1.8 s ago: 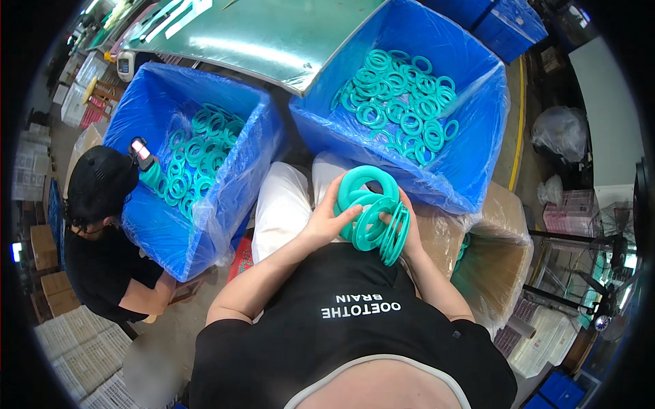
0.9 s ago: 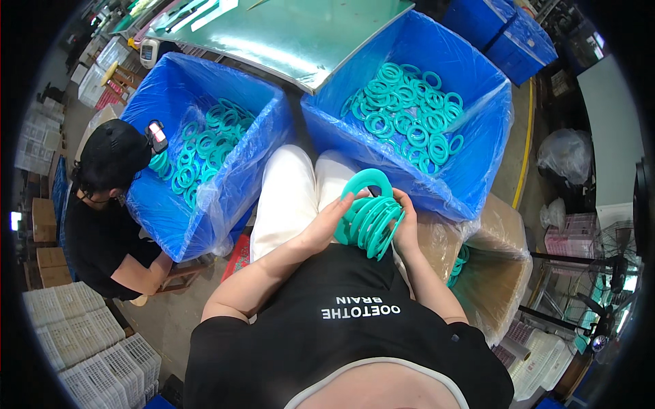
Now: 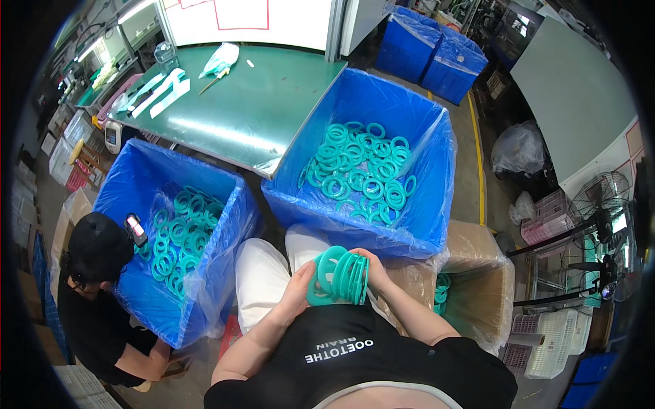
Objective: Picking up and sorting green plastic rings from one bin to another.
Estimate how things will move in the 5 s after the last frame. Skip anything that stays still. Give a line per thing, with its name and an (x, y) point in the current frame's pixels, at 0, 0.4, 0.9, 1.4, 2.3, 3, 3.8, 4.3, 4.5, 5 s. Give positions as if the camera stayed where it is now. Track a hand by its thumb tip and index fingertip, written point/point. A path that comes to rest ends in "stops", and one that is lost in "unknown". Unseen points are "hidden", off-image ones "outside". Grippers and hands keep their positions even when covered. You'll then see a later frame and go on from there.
stack of green plastic rings: (339, 277) (341, 274) (330, 268) (316, 268) (328, 259) (316, 273) (313, 275) (323, 253) (309, 266) (312, 265)
left hand: (311, 263)/(327, 260) (314, 255)/(331, 258) (337, 273)/(311, 244) (315, 264)/(298, 248) (301, 274)/(296, 256) (299, 270)/(291, 260) (303, 271)/(299, 255) (294, 269)/(309, 261) (291, 263)/(295, 252) (280, 258)/(298, 256)
right hand: (349, 263)/(347, 257) (349, 260)/(349, 253) (335, 247)/(330, 239) (326, 258)/(320, 244) (338, 258)/(343, 230) (332, 267)/(318, 242) (325, 262)/(313, 245) (328, 256)/(336, 224) (316, 267)/(323, 234) (325, 270)/(331, 228)

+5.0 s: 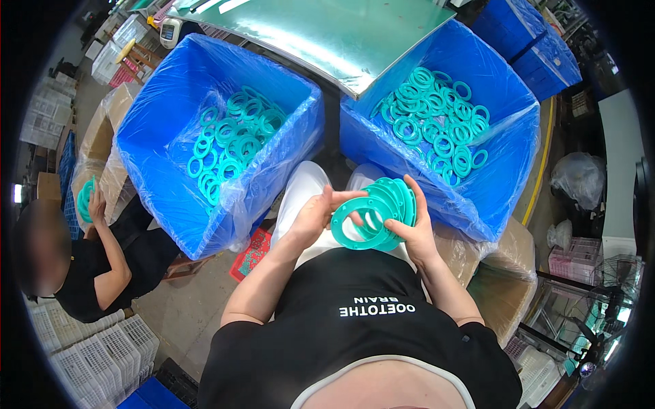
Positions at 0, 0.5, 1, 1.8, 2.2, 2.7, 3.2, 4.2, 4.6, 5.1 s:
stack of green plastic rings: (376, 214) (377, 221) (388, 218) (376, 223) (376, 224) (380, 233) (379, 240) (393, 241) (398, 255) (421, 233)
left hand: (345, 196)/(362, 198) (353, 210)/(348, 206) (343, 200)/(353, 202) (354, 214)/(349, 212) (333, 193)/(341, 202) (354, 228)/(360, 229) (359, 245)/(357, 235) (368, 256)/(369, 241) (486, 267)/(501, 248) (391, 198)/(391, 200)
right hand: (388, 223)/(406, 179) (390, 226)/(405, 186) (406, 220)/(407, 187) (391, 224)/(399, 187) (393, 224)/(397, 185) (396, 246)/(400, 190) (395, 256)/(398, 200) (409, 255)/(415, 201) (412, 244)/(414, 217) (443, 241)/(438, 208)

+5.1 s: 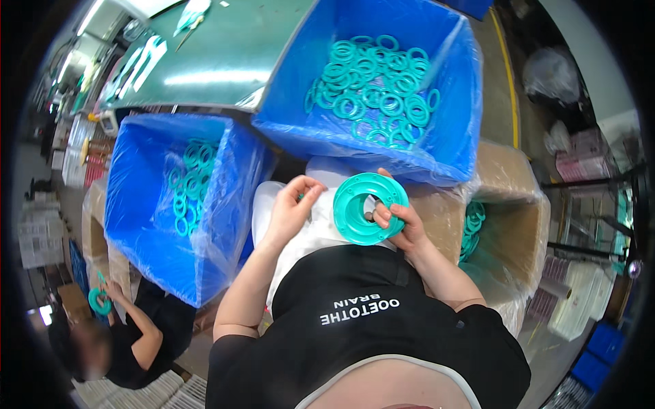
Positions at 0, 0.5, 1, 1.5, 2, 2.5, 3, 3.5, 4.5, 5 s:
stack of green plastic rings: (369, 209) (342, 207) (326, 214) (320, 226) (319, 236) (315, 241) (316, 224) (316, 208) (329, 214) (361, 221)
left hand: (321, 189)/(325, 189) (316, 228)/(328, 228) (299, 222)/(300, 220) (283, 215)/(292, 212) (308, 250)/(311, 249) (289, 225)/(305, 228) (247, 213)/(260, 219) (288, 236)/(298, 223) (286, 230)/(303, 219) (336, 225)/(343, 221)
right hand: (393, 208)/(380, 175) (359, 216)/(364, 172) (339, 221)/(344, 175) (342, 239)/(328, 189) (342, 254)/(313, 205) (330, 240)/(315, 193) (334, 220)/(317, 173) (329, 205)/(315, 168) (346, 216)/(338, 170) (384, 200)/(378, 175)

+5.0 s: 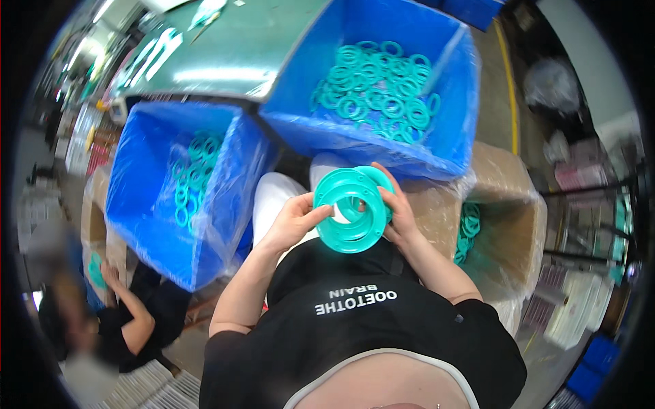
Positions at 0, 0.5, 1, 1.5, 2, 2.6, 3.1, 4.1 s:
stack of green plastic rings: (355, 208) (364, 199) (338, 201) (356, 161) (315, 190) (324, 193) (326, 205) (306, 212)
left hand: (331, 207)/(337, 206) (459, 169)/(464, 175) (316, 189)/(331, 203) (287, 208)/(298, 206) (289, 215)/(302, 217) (300, 227)/(313, 218) (298, 194)/(306, 192) (290, 190)/(303, 195)
right hand: (378, 188)/(374, 166) (386, 193)/(378, 172) (337, 225)/(326, 194) (348, 162)/(355, 138) (322, 187)/(329, 152) (336, 182)/(338, 150) (336, 206)/(327, 162) (322, 226)/(300, 178)

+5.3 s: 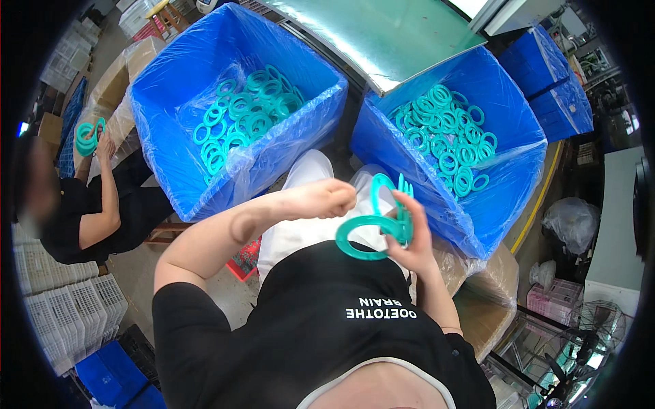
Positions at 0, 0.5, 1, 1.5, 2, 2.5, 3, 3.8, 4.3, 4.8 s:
stack of green plastic rings: (381, 217) (425, 217) (391, 213) (386, 221) (393, 222) (403, 223) (401, 223) (416, 239) (391, 231) (373, 225)
left hand: (349, 200)/(342, 214) (379, 203)/(381, 206) (369, 206)/(373, 220) (357, 207)/(367, 217) (352, 212)/(351, 209) (351, 216)/(367, 210) (386, 239)/(384, 231) (441, 217)/(440, 215) (384, 212)/(381, 203) (359, 206)/(363, 219)
right hand: (389, 239)/(399, 192) (455, 226)/(442, 181) (403, 206)/(410, 193) (405, 215)/(402, 201) (398, 223)/(401, 204) (406, 214)/(409, 196) (401, 219)/(411, 197) (440, 230)/(431, 215) (422, 212)/(401, 194) (391, 215)/(390, 193)

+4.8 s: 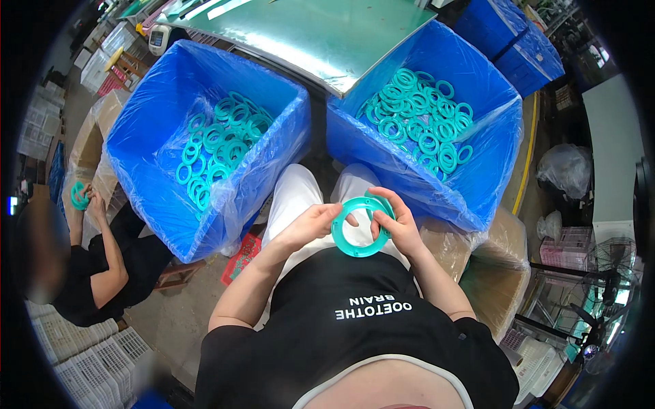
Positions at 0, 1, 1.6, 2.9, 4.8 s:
stack of green plastic rings: (362, 226) (390, 208) (372, 212) hidden hidden
left hand: (344, 211)/(352, 222) (348, 210)/(358, 211) (356, 223)/(361, 223) (247, 254)/(251, 261) (363, 77)/(378, 49)
right hand: (378, 212)/(373, 190) (418, 196)/(405, 170) (388, 202)/(380, 176) (524, 262)/(523, 264) (405, 178)/(407, 163)

